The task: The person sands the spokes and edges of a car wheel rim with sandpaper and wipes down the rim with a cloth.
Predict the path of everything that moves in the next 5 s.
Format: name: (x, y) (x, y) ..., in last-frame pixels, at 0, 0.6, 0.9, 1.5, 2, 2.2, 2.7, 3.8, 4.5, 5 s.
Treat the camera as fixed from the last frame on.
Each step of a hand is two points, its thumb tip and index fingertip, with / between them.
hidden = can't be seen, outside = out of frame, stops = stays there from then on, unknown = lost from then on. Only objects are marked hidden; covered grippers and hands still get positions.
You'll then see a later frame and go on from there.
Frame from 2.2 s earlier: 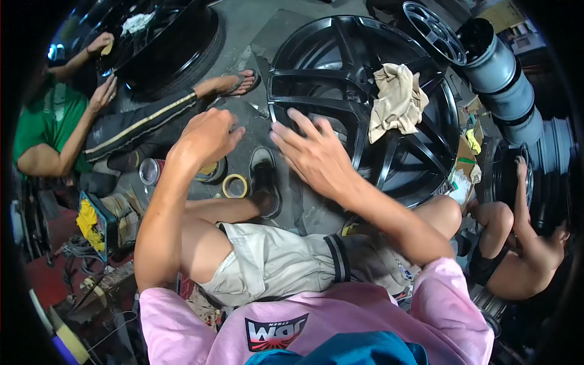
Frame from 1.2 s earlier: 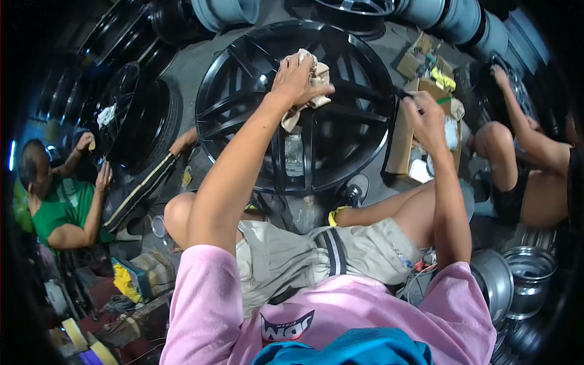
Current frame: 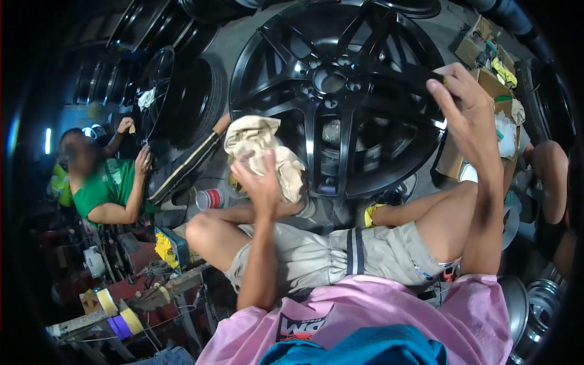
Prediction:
beige cloth: (263, 155) (237, 100) (251, 54) (412, 51) (306, 191) (314, 157) (267, 89) (237, 155) (243, 166) (270, 189)
dark sandpaper piece: (422, 78) (396, 89) (416, 87) (488, 50) (456, 103) (421, 113) (381, 94) (385, 76) (417, 66) (394, 72)
left hand: (260, 153)/(249, 154) (218, 76)/(219, 86) (242, 25)/(237, 32) (474, 71)/(467, 69) (357, 253)/(339, 236) (329, 149)/(311, 140) (272, 93)/(261, 72) (235, 123)/(237, 120) (251, 130)/(248, 140) (263, 144)/(260, 167)
right hand: (433, 86)/(440, 86) (410, 102)/(412, 94) (425, 104)/(428, 96) (500, 60)/(494, 80) (469, 106)/(469, 111) (427, 127)/(428, 122) (382, 101)/(393, 105) (397, 72)/(405, 75) (426, 66)/(427, 64) (396, 64)/(405, 76)

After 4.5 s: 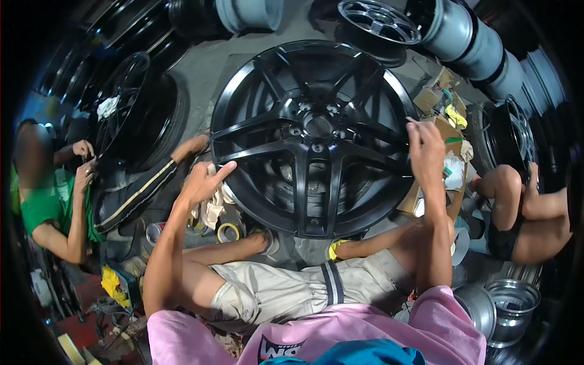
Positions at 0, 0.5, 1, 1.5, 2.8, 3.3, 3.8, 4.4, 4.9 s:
beige cloth: (212, 203) (241, 228) (209, 207) (197, 152) (301, 118) stops
dark sandpaper piece: (403, 123) (377, 124) (371, 142) (357, 166) (382, 180) (392, 140) (395, 175) (396, 163) (378, 199)
left hand: (232, 165)/(222, 175) (244, 181)/(237, 206) (220, 149)/(216, 169) (225, 99)/(209, 120) (273, 101)/(261, 97) (286, 105)/(272, 105) (286, 104)/(274, 106) (281, 103)/(270, 104) (281, 103)/(269, 104)
right hand: (412, 125)/(411, 122) (382, 118)/(384, 128) (379, 138)/(380, 151) (365, 163)/(370, 175) (390, 189)/(385, 179) (394, 152)/(395, 146) (401, 196)/(393, 183) (400, 182)/(395, 170) (384, 215)/(377, 201)

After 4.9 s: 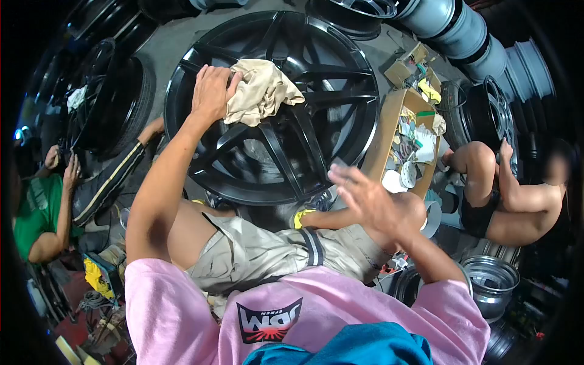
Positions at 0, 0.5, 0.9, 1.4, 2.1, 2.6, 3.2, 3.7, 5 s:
dark sandpaper piece: (338, 168) (331, 164) (331, 159) (357, 134) (354, 154) (311, 192) (309, 172) (310, 183) (313, 148)
left hand: (240, 76)/(229, 78) (243, 76)/(231, 79) (241, 77)/(230, 77) (240, 77)/(230, 77) (239, 76)/(229, 76) (223, 56)/(216, 56) (217, 75)/(210, 76) (223, 82)/(218, 83) (285, 116)/(275, 109)
right hand: (344, 184)/(337, 170) (329, 187)/(332, 173) (333, 170)/(335, 165) (359, 155)/(356, 140) (351, 178)/(350, 159) (303, 209)/(306, 189) (305, 179)/(305, 170) (306, 193)/(306, 185) (317, 173)/(316, 151)

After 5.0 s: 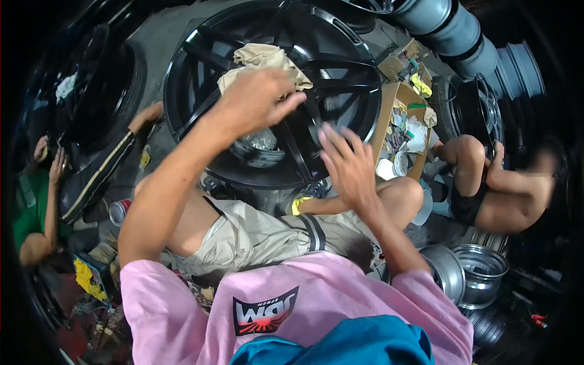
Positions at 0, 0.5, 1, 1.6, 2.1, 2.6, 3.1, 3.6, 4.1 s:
beige cloth: (265, 62) (256, 58) (230, 55) (263, 59) (262, 60) (262, 59) (257, 62) (252, 65) (258, 59)
dark sandpaper piece: (321, 133) (301, 77) (295, 82) (295, 77) (296, 89) (311, 80) (306, 103) (306, 113) (314, 142)
left hand: (300, 99)/(289, 92) (241, 60)/(237, 39) (223, 65)/(218, 47) (246, 75)/(242, 54) (239, 76)/(235, 56) (240, 77)/(238, 51) (239, 84)/(222, 45) (227, 74)/(208, 41) (236, 83)/(221, 55)
right hand: (324, 157)/(324, 136) (303, 98)/(300, 83) (292, 98)/(294, 89) (292, 93)/(297, 87) (294, 112)/(290, 101) (314, 116)/(306, 100) (315, 127)/(305, 117) (311, 133)/(314, 123) (326, 153)/(323, 146)

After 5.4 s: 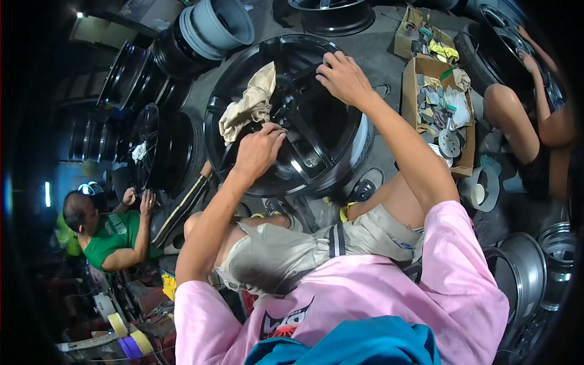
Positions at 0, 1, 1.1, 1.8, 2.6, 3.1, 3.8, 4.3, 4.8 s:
dark sandpaper piece: (321, 68) (319, 79) (318, 79) (320, 77) (321, 77) (322, 77) (321, 78) stops
left hand: (285, 144)/(285, 141) (282, 155)/(280, 139) (276, 131)/(273, 124) (292, 128)/(287, 119) (307, 170)/(305, 165) (318, 188)/(315, 176) (329, 207)/(329, 195) (290, 170)/(292, 156) (271, 150)/(268, 138)

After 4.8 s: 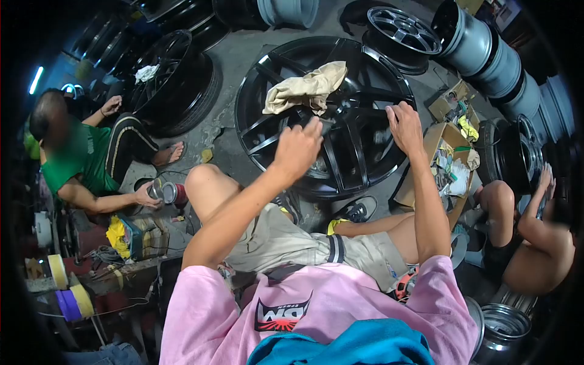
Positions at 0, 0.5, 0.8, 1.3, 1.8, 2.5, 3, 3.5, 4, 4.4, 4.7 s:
beige cloth: (307, 89) (307, 89) (307, 89) (307, 89) (307, 89) (307, 89) (307, 89) (307, 89) (307, 89) (307, 89) (337, 88)
dark sandpaper piece: (387, 109) (386, 111) (380, 115) (346, 176) (399, 138) (389, 158) (383, 104) (377, 102) (370, 130) (365, 136) (369, 130)
left hand: (317, 144)/(319, 130) (321, 175)/(328, 155) (314, 217)/(320, 207) (306, 188)/(304, 184) (312, 208)/(319, 175) (276, 188)/(276, 165) (245, 117)/(231, 129) (244, 116)/(241, 143) (247, 82)/(243, 103) (251, 64)/(245, 79) (337, 95)/(332, 69)
right hand: (388, 109)/(391, 111) (387, 108)/(390, 110) (385, 116)/(384, 111) (345, 177)/(346, 178) (400, 151)/(402, 142) (390, 160)/(401, 164) (388, 103)/(395, 109) (379, 100)/(386, 114) (372, 129)/(380, 150) (366, 138)/(379, 153) (371, 137)/(380, 149)

